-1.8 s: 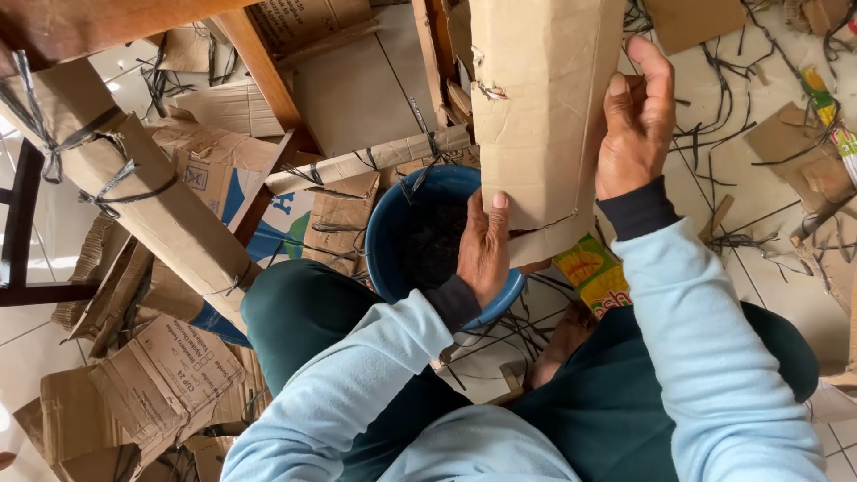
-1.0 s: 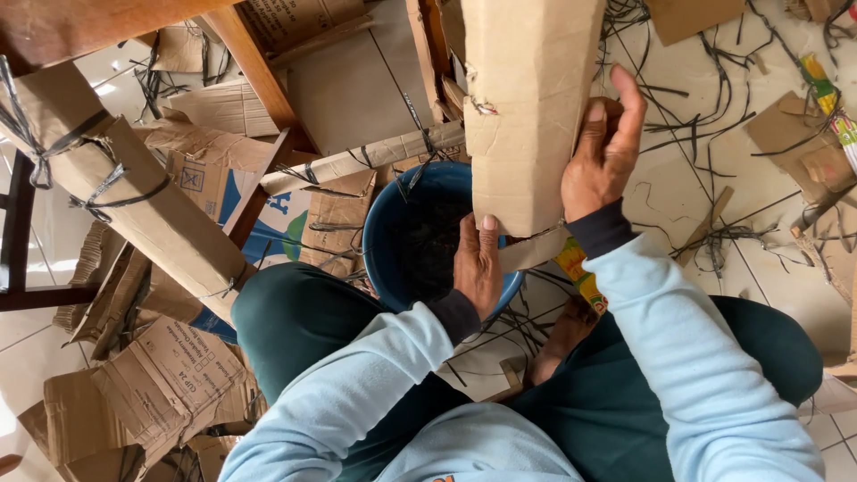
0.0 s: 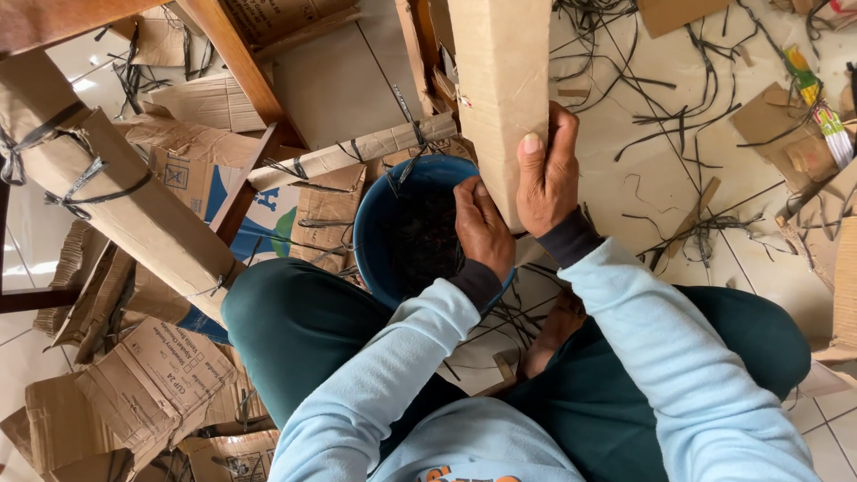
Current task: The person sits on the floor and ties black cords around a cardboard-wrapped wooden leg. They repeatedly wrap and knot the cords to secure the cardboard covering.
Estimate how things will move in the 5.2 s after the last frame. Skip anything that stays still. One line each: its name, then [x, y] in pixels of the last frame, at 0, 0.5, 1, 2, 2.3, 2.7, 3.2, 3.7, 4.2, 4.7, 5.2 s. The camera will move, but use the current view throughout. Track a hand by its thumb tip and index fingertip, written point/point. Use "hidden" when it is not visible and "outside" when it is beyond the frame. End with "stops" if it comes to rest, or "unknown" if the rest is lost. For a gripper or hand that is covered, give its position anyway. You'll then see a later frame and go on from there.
left hand: [476, 188]/[479, 176] [524, 187]/[483, 147] [515, 186]/[487, 142] [522, 175]/[482, 117] [554, 184]/[482, 134] [543, 178]/[481, 134] [553, 190]/[483, 129] [547, 176]/[484, 136] [566, 196]/[484, 137] [557, 185]/[488, 141] [514, 155]/[484, 122]
right hand: [537, 132]/[542, 98] [559, 134]/[536, 117] [542, 210]/[548, 168] [541, 208]/[553, 190] [549, 200]/[557, 194] [536, 218]/[553, 182] [515, 230]/[544, 180] [513, 219]/[568, 162] [519, 222]/[530, 202] stops

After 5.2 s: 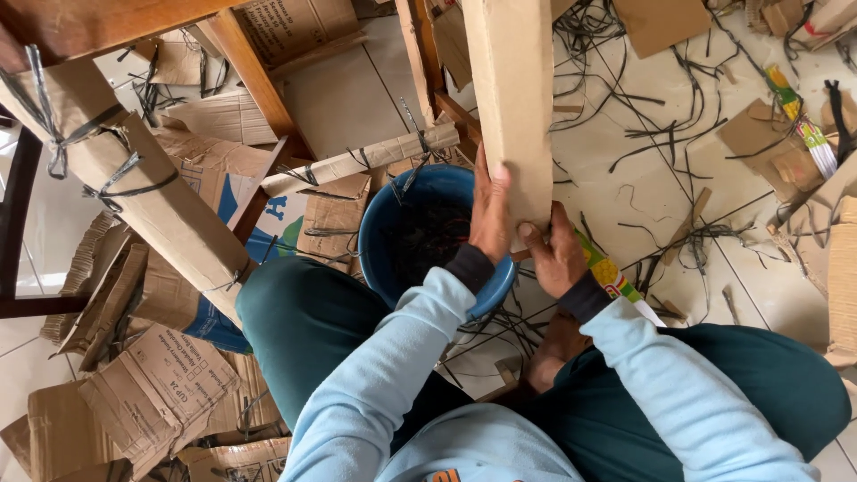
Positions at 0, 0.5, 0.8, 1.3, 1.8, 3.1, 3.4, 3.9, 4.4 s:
tan cardboard sheet: [516, 104] [515, 101] [512, 103] [504, 100] [495, 100] [507, 109] [511, 112] [510, 123] [515, 133]
left hand: [510, 155]/[482, 129] [491, 157]/[472, 129] [501, 155]/[482, 129] [535, 154]/[481, 126] [500, 195]/[451, 165] [525, 186]/[491, 161] [523, 191]/[498, 169] [520, 190]/[493, 166] [523, 190]/[501, 175]
right hand: [522, 221]/[526, 205] [531, 219]/[565, 171] [503, 225]/[546, 167] [538, 219]/[544, 161] [522, 200]/[536, 166] [543, 173]/[524, 174] [546, 153]/[529, 173] [549, 151]/[529, 164] [543, 206]/[543, 218]

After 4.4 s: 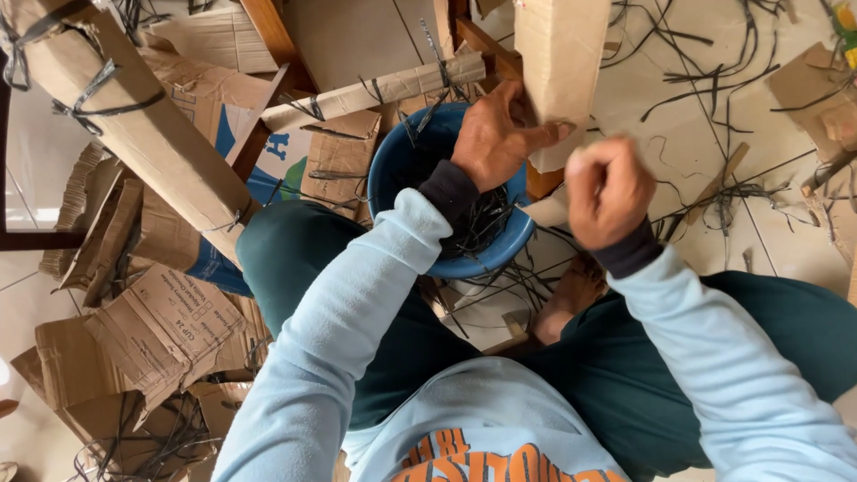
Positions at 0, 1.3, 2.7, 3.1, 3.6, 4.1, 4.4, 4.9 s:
tan cardboard sheet: [562, 60] [572, 40] [569, 14] stops
black cord: hidden [547, 263] [581, 171] [584, 167] [594, 153] [596, 139] [581, 135] [557, 127]
left hand: [566, 131]/[539, 113] [562, 129]/[542, 110] [576, 126]/[544, 96] [566, 123]/[535, 96] [568, 125]/[537, 100] [568, 129]/[534, 101] [566, 134]/[526, 106] [567, 137]/[526, 109]
right hand: [587, 150]/[585, 164] [564, 213]/[560, 218] [559, 90]/[561, 95] [550, 87]/[558, 74] [557, 82]/[559, 86] [572, 89]/[572, 95] [584, 73]/[568, 91] [568, 98]/[591, 122]

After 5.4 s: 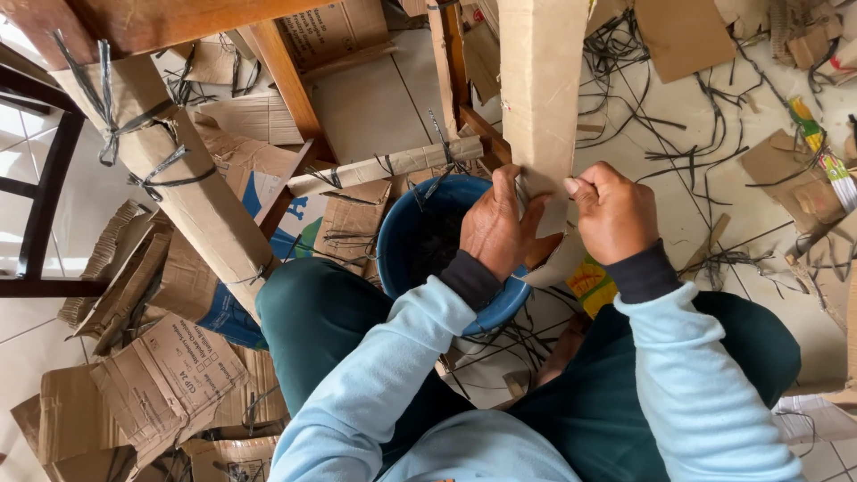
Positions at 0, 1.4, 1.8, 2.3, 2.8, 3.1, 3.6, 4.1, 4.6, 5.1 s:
black cord: [522, 194] [554, 185] [573, 182] [552, 202] [569, 183] [574, 181] [551, 184] [553, 182] [559, 182] [558, 191]
left hand: [547, 202]/[517, 174] [538, 188]/[547, 182] [556, 178]/[565, 178] [556, 198]/[570, 192] [564, 191]/[569, 189] [557, 186]/[557, 192] [548, 171]/[545, 180] [542, 174]/[549, 162] [553, 196]/[561, 193] [553, 198]/[561, 201]
right hand: [572, 180]/[579, 192] [561, 192]/[560, 201] [551, 199]/[555, 210] [561, 200]/[559, 211] [579, 182]/[581, 164] [582, 182]/[588, 167] [567, 191]/[560, 194] [564, 185]/[570, 202] [568, 179]/[568, 200] [568, 179]/[567, 200]

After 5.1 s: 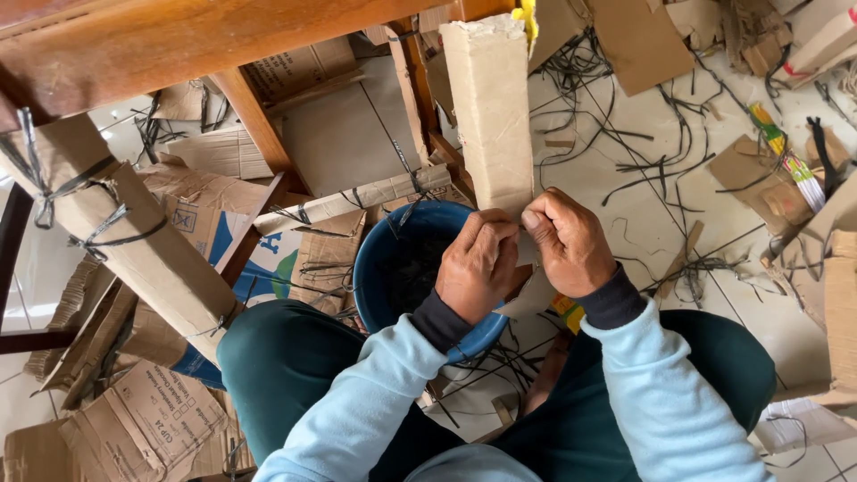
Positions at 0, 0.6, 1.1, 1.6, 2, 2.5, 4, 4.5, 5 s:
black cord: [520, 222] [517, 217] [527, 214] [525, 214] [539, 216] [527, 214] [512, 219] [513, 219] [541, 199]
left hand: [515, 230]/[522, 233] [485, 219]/[491, 235] [507, 218]/[513, 237] [514, 221]/[506, 232] [537, 218]/[530, 228] [519, 203]/[535, 181] [509, 246]/[502, 251] [513, 243]/[506, 249] [567, 216]/[565, 217]
right hand: [528, 209]/[530, 230] [544, 198]/[553, 214] [578, 171]/[568, 211] [556, 153]/[548, 188] [549, 155]/[542, 192] [553, 163]/[536, 196] [544, 159]/[536, 194] [547, 159]/[537, 195] [539, 161]/[534, 192]

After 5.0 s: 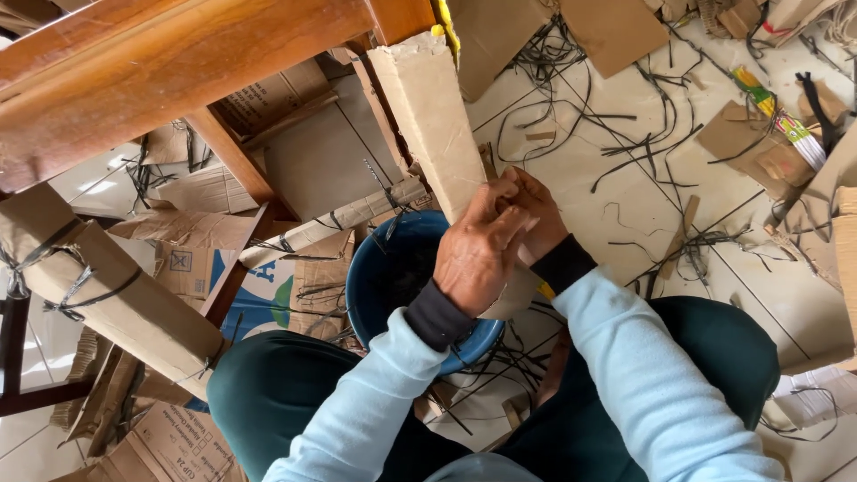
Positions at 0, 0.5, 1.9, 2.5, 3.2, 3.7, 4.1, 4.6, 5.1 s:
black cord: [506, 204] [521, 200] [518, 209] [528, 197] [523, 179] [501, 208] stops
left hand: [529, 219]/[528, 220] [501, 219]/[518, 195] [510, 213]/[511, 214] [515, 212]/[513, 213] [503, 234]/[505, 193] [499, 229]/[496, 193] [497, 222]/[497, 193] [500, 228]/[509, 210] [507, 222]/[508, 217]
right hand: [503, 164]/[502, 196] [525, 182]/[513, 207] [534, 230]/[530, 206] [512, 212]/[507, 203] [512, 206]/[515, 205] [511, 215]/[503, 206] [512, 216]/[506, 212] [509, 218]/[502, 225] [511, 213]/[506, 219]

